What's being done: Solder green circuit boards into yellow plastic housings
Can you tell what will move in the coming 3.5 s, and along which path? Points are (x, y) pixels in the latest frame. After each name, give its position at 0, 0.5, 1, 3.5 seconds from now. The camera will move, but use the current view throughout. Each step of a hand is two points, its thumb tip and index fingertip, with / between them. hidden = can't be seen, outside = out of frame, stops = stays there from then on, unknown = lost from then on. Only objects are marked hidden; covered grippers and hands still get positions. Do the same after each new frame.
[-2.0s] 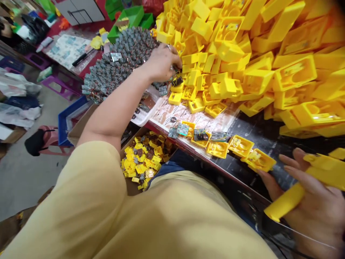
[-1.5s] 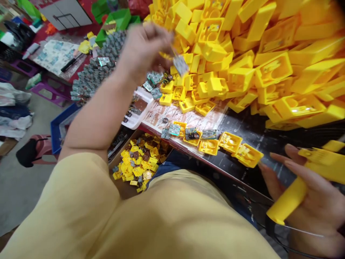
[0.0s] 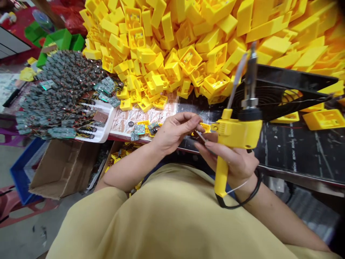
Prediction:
yellow soldering gun: (237, 133) (238, 142) (239, 149) (242, 154)
yellow plastic housing: (211, 135) (200, 131) stops
left hand: (207, 119)/(197, 123) (192, 122)/(190, 124) (195, 121)/(192, 124) (197, 129)/(193, 131)

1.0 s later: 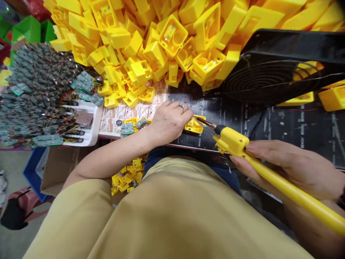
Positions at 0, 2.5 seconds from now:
left hand: (186, 115)/(184, 118) (188, 124)/(185, 125)
right hand: (232, 158)/(239, 150) (247, 165)/(246, 159)

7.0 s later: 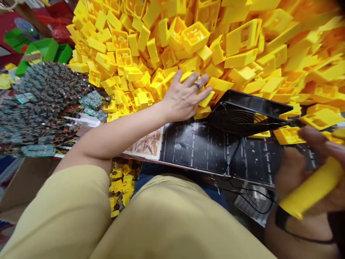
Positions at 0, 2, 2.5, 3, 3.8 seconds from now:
yellow soldering gun: (325, 176) (229, 147) (218, 146) (208, 143) (193, 139)
yellow plastic housing: hidden (197, 142) (192, 149) (190, 152) (187, 157)
yellow plastic housing: hidden hidden (159, 144) (168, 146) (167, 148)
left hand: (196, 104)/(210, 90) (172, 153)/(171, 137) (157, 149)/(162, 139) (166, 149)/(171, 136) (169, 157)/(170, 139)
right hand: (270, 151)/(327, 141) (199, 159)/(204, 152) (193, 164)/(197, 153) unknown

